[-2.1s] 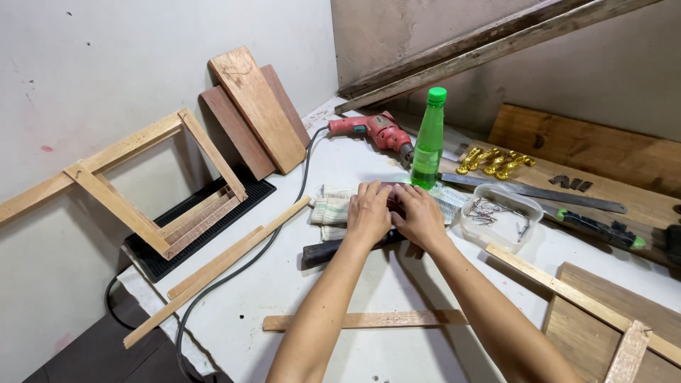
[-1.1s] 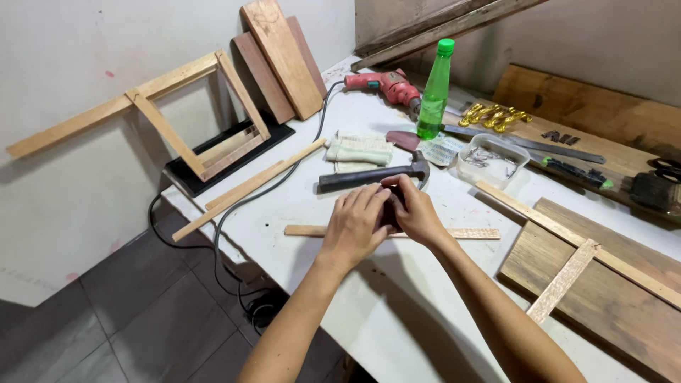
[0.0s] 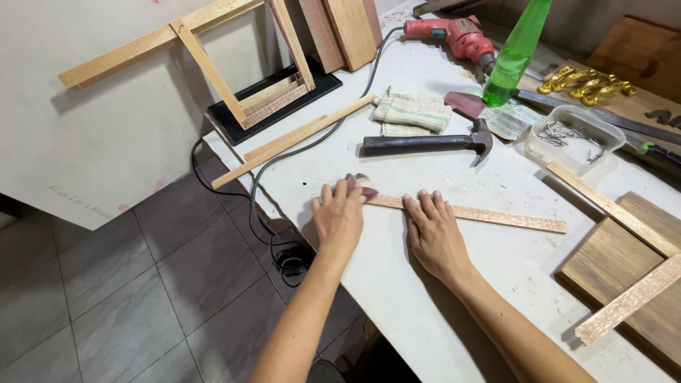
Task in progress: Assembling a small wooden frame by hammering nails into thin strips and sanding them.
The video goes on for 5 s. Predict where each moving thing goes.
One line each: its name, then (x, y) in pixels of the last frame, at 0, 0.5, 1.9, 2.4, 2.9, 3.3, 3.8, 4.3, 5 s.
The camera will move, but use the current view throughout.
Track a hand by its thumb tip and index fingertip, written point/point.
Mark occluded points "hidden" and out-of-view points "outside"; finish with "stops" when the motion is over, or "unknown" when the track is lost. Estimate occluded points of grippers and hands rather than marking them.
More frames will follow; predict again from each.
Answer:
maroon sandpaper piece: (356, 190) (410, 193) (399, 189) (330, 185) (352, 186) (353, 179) (340, 181) (375, 185) (372, 184)
thin wooden strip: (445, 211) (447, 213) (447, 214) (444, 213) (444, 210) (433, 213) (426, 198) stops
left hand: (365, 200)/(360, 191) (412, 208)/(408, 199) (404, 202)/(400, 201) (339, 194)/(334, 193) (354, 200)/(350, 197) (358, 191)/(354, 189) (344, 193)/(339, 191) (377, 196)/(371, 195) (374, 196)/(370, 195)
right hand: (412, 220)/(408, 194) (422, 222)/(421, 205) (433, 217)/(420, 200) (430, 215)/(419, 201) (436, 213)/(420, 196) (421, 212)/(407, 200) (414, 202)/(398, 190) (412, 206)/(398, 194) (408, 203)/(396, 192)

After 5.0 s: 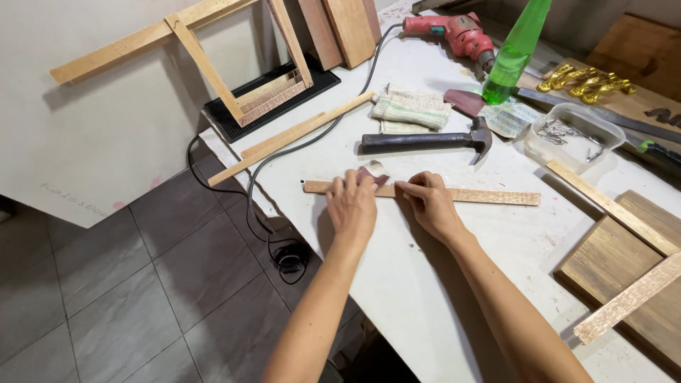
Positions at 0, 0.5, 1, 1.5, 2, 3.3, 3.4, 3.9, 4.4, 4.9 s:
maroon sandpaper piece: (371, 176) (368, 176) (436, 184) (470, 191) (478, 190) (454, 192) (460, 190) (508, 195) (520, 192) (463, 193)
left hand: (374, 187)/(370, 187) (368, 183)/(364, 178) (415, 189)/(408, 182) (413, 202)/(420, 196) (409, 199)/(417, 197) (415, 199)/(420, 197) (416, 198)/(419, 199) (411, 200)/(415, 202) (418, 196)/(418, 199) (415, 197)/(422, 196)
right hand: (407, 195)/(396, 184) (412, 195)/(406, 170) (408, 221)/(415, 182) (449, 212)/(452, 185) (457, 218)/(457, 191) (433, 221)/(434, 189) (442, 218)/(441, 189) (497, 214)/(491, 186) (501, 215)/(496, 188) (447, 222)/(443, 190)

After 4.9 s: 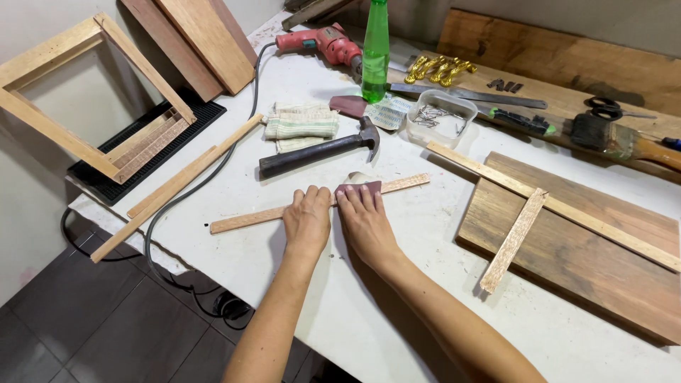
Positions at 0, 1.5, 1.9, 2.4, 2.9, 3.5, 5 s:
maroon sandpaper piece: (360, 187) (368, 187) (427, 182) (376, 195) (392, 189) (434, 187) (429, 189)
left hand: (318, 205)/(324, 202) (321, 206)/(326, 211) (322, 203)/(326, 212) (328, 213)/(341, 204) (333, 217)/(344, 208) (329, 213)/(333, 214) (325, 217)/(329, 215)
right hand: (354, 218)/(342, 190) (369, 211)/(357, 184) (422, 202)/(409, 180) (370, 224)/(361, 197) (387, 213)/(377, 186) (427, 206)/(419, 184) (426, 209)/(414, 187)

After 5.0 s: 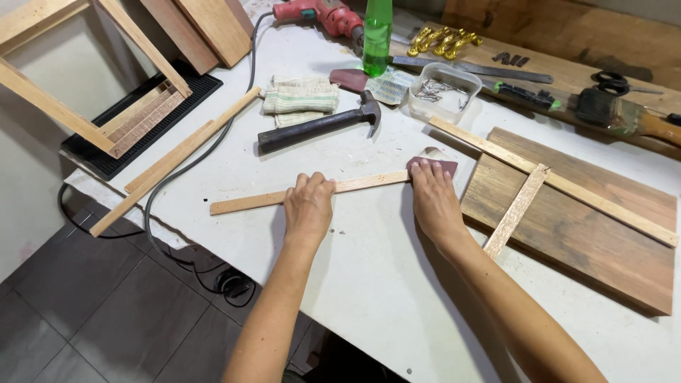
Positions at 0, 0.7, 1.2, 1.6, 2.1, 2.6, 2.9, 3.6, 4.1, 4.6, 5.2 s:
maroon sandpaper piece: (433, 165) (312, 188) (275, 185) (284, 178) (225, 194) (283, 184) (220, 194) (226, 192) (286, 182) (285, 182) (216, 199)
thin wooden strip: (325, 189) (328, 188) (332, 185) (336, 186) (338, 185) (335, 186) (335, 186) (332, 185) (334, 186) (337, 187) (334, 192)
left hand: (328, 191)/(333, 189) (304, 181)/(293, 156) (291, 198)/(278, 187) (297, 194)/(291, 186) (240, 207)/(234, 202) (287, 205)/(284, 199) (225, 212)/(223, 207) (235, 211)/(232, 203) (291, 205)/(284, 190) (289, 205)/(285, 191) (227, 208)/(222, 208)
right hand: (430, 185)/(418, 162) (312, 229)/(331, 171) (317, 225)/(330, 176) (325, 209)/(325, 181) (326, 207)/(327, 178) (326, 208)/(323, 179) (323, 209)/(319, 180) (321, 208)/(314, 180) (324, 207)/(318, 180) (324, 208)/(318, 182) (336, 198)/(317, 187)

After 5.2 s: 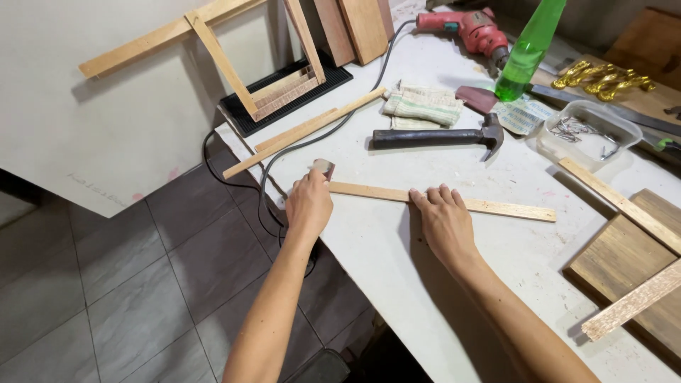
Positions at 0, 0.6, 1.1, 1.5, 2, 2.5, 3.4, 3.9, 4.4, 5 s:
maroon sandpaper piece: (321, 171) (381, 177) (359, 170) (331, 169) (385, 179) (347, 169) (385, 178) (343, 162) (416, 170) (423, 181)
left hand: (328, 183)/(323, 181) (382, 203)/(384, 182) (352, 196)/(360, 177) (333, 193)/(334, 177) (380, 203)/(384, 186) (344, 192)/(348, 178) (380, 201)/(383, 185) (344, 172)/(341, 171) (399, 175)/(392, 172) (395, 195)/(402, 170)
right hand: (431, 206)/(415, 189) (420, 202)/(405, 187) (417, 204)/(390, 184) (417, 202)/(390, 181) (419, 207)/(398, 187) (418, 204)/(395, 188) (421, 205)/(399, 186) (418, 202)/(400, 184) (422, 207)/(427, 159) (425, 213)/(411, 181)

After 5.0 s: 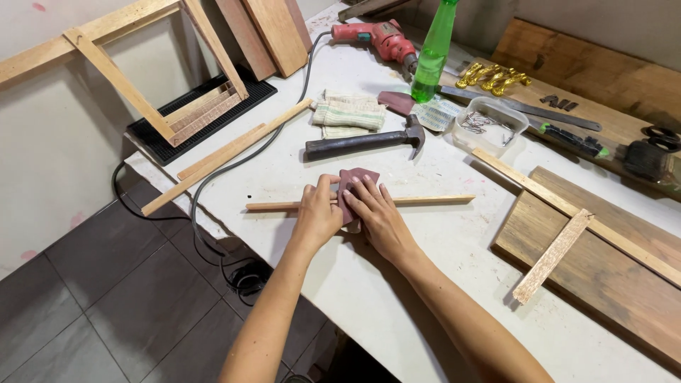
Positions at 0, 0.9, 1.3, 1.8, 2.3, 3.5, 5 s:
maroon sandpaper piece: (358, 188) (411, 194) (402, 201) (439, 200) (463, 201) (414, 208) (450, 206)
thin wooden strip: (360, 203) (352, 208) (359, 208) (354, 206) (356, 205) (362, 212) (346, 214)
left hand: (333, 206)/(336, 181) (345, 210)/(345, 204) (348, 209)/(355, 202) (343, 207)/(353, 201) (337, 207)/(351, 201) (348, 218)/(353, 208) (344, 222)/(352, 217)
right hand: (364, 218)/(346, 190) (405, 215)/(396, 187) (382, 227)/(377, 197) (437, 221)/(416, 192) (456, 219)/(439, 190) (406, 227)/(399, 196) (440, 222)/(436, 194)

